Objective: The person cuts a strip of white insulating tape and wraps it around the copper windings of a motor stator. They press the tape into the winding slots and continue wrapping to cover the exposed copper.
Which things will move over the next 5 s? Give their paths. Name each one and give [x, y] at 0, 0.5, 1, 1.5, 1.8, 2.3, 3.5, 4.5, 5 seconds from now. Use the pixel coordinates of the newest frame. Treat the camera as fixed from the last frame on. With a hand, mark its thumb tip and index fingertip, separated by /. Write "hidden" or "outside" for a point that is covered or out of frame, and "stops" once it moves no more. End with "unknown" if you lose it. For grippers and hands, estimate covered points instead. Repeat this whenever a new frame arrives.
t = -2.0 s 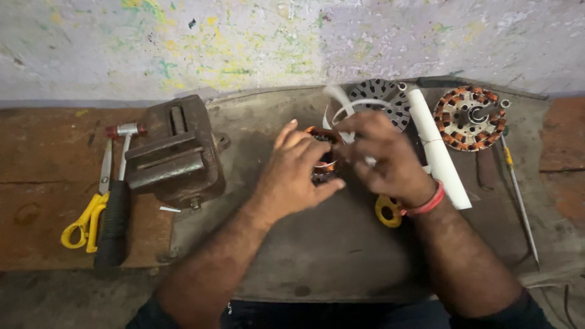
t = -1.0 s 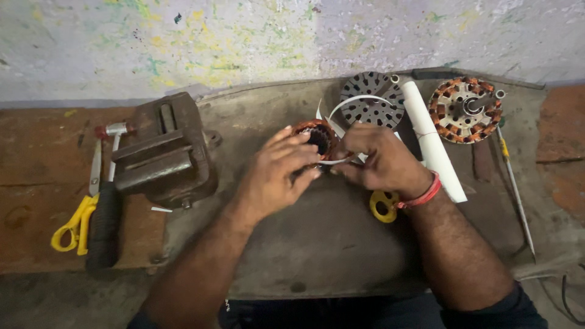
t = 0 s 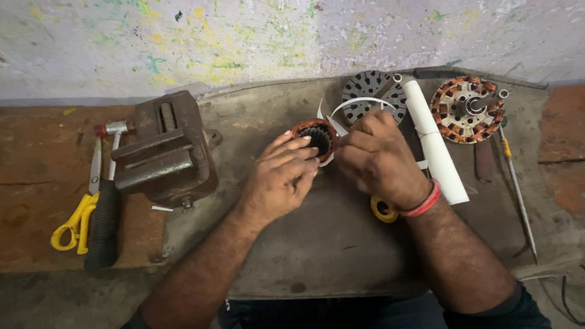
left hand: [315, 170]/[315, 167] [319, 166]/[314, 163] [322, 159]/[325, 134] [322, 161]/[328, 128] [320, 156]/[324, 131] [310, 157]/[313, 151] [317, 167]/[312, 165] [322, 160]/[312, 156] [319, 158]/[309, 164]
right hand: [340, 162]/[339, 157] [349, 163]/[336, 149] [345, 177]/[347, 168] [341, 156]/[338, 150] [337, 174]/[341, 154] [343, 162]/[340, 155] [339, 160]/[337, 156] [344, 145]/[344, 142] [348, 148]/[334, 147]

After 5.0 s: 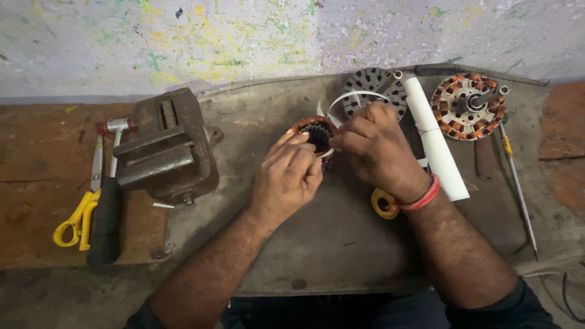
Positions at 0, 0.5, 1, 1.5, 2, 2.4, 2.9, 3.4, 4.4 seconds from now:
small copper-wound motor stator: [314, 142] [313, 141] [313, 139] [312, 141] [316, 143] [323, 142] stops
white insulating tape strip: [326, 153] [324, 152] [324, 151] [331, 120] [338, 128] [345, 150] [336, 153] [336, 152] [335, 168]
left hand: [319, 157]/[309, 163] [318, 158]/[311, 161] [319, 163]/[317, 161] [318, 168]/[320, 159] [338, 178]/[322, 146] [306, 178]/[318, 156] [317, 155]/[318, 147] [314, 151]/[314, 148] [307, 156]/[316, 150]
right hand: [347, 147]/[334, 146] [345, 147]/[331, 141] [348, 159]/[329, 144] [343, 144]/[340, 134] [365, 116]/[368, 108] [352, 144]/[357, 120] [347, 160]/[338, 147] [343, 158]/[342, 146] [351, 162]/[344, 157]

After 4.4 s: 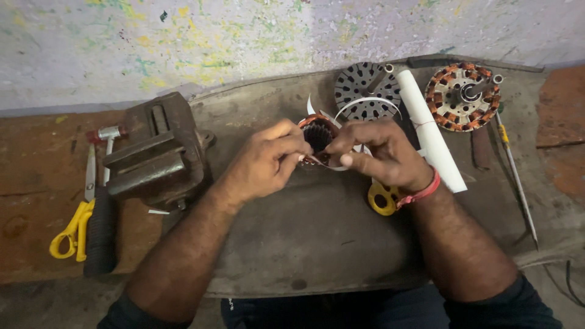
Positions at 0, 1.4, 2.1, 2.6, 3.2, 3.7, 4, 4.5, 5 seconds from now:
white insulating tape strip: [327, 166] [331, 187] [335, 151] [319, 153] [319, 154] [318, 155] [319, 155] [320, 152] [308, 151]
left hand: [299, 155]/[308, 149] [301, 157]/[302, 150] [306, 155]/[305, 148] [304, 152]/[306, 148] [304, 149]/[308, 145] [301, 150]/[309, 148] [299, 152]/[310, 150] [293, 153]/[304, 148] [291, 134]/[294, 117]
right hand: [343, 159]/[335, 155] [331, 135]/[337, 136] [372, 144]/[360, 131] [340, 158]/[335, 152] [340, 155]/[340, 151] [339, 155]/[339, 151] [337, 158]/[339, 154] [336, 157]/[326, 146] [325, 162]/[317, 150]

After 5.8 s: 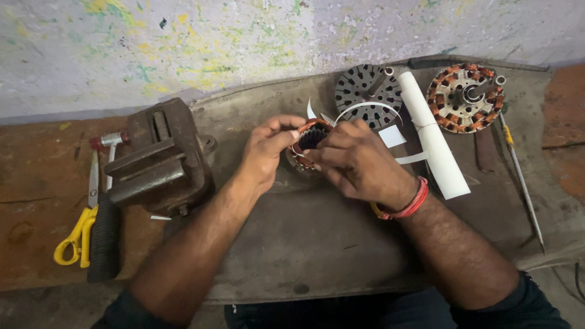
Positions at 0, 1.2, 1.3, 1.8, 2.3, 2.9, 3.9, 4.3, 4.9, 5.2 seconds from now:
white insulating tape strip: [301, 153] [303, 159] [305, 159] [302, 156] [324, 164] [324, 164] [299, 173] [290, 177] stops
left hand: [294, 136]/[302, 125] [304, 137]/[296, 124] [303, 127]/[303, 112] [304, 134]/[298, 133] [313, 193]/[288, 103] [284, 166]/[293, 94] [294, 132]/[296, 129] [298, 120]/[301, 121] [304, 118]/[303, 124] [287, 116]/[296, 107]
right hand: [324, 172]/[307, 158] [316, 177]/[313, 161] [316, 176]/[311, 160] [316, 177]/[310, 158] [351, 119]/[343, 104] [344, 112]/[345, 116] [327, 144]/[317, 123] [330, 148]/[312, 122] [331, 150]/[315, 125] [322, 144]/[313, 120]

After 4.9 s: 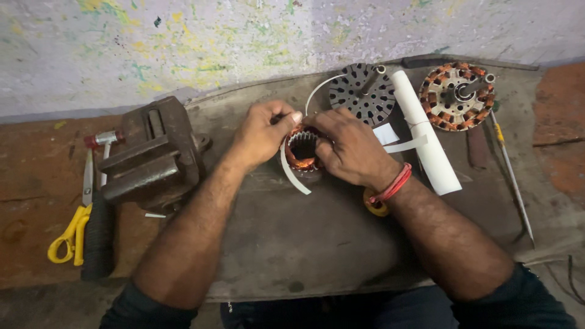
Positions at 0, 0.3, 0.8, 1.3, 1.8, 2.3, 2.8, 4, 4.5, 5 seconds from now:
white insulating tape strip: [288, 172] [286, 170] [288, 174] [302, 180] [315, 163] [329, 146] [324, 144] [310, 153] stops
left hand: [298, 116]/[298, 122] [282, 114]/[291, 105] [282, 137]/[290, 104] [276, 127]/[271, 100] [300, 185]/[282, 95] [300, 186]/[286, 100] [306, 170]/[308, 123] [301, 159]/[310, 110] [295, 164]/[300, 155] [305, 159]/[295, 162]
right hand: [324, 146]/[309, 122] [315, 140]/[307, 117] [328, 133]/[327, 115] [341, 117]/[333, 103] [347, 110]/[333, 100] [350, 106]/[335, 101] [334, 144]/[329, 115] [318, 149]/[319, 142] [320, 149]/[318, 144] [318, 160]/[316, 152]

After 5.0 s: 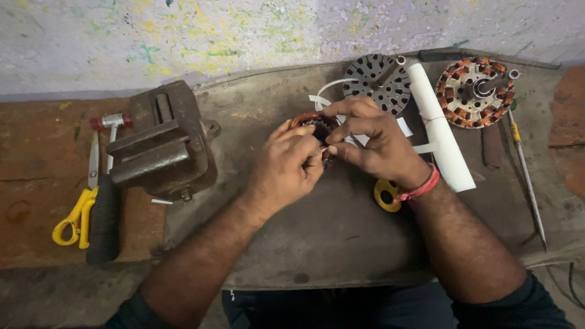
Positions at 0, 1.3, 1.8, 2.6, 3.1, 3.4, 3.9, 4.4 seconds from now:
white insulating tape strip: [325, 148] [342, 147] [337, 145] [332, 144] [337, 145] [330, 151] [318, 152] [307, 152]
left hand: [319, 151]/[310, 154] [312, 177]/[325, 146] [317, 150]/[313, 143] [316, 149]/[311, 146] [318, 151]/[312, 147] [319, 155]/[315, 148] [314, 179]/[316, 151] [298, 166]/[284, 118]
right hand: [333, 153]/[332, 144] [349, 163]/[332, 137] [339, 154]/[331, 140] [340, 150]/[336, 140] [341, 156]/[335, 135] [341, 155]/[341, 149] [343, 163]/[330, 160] [326, 151]/[314, 112]

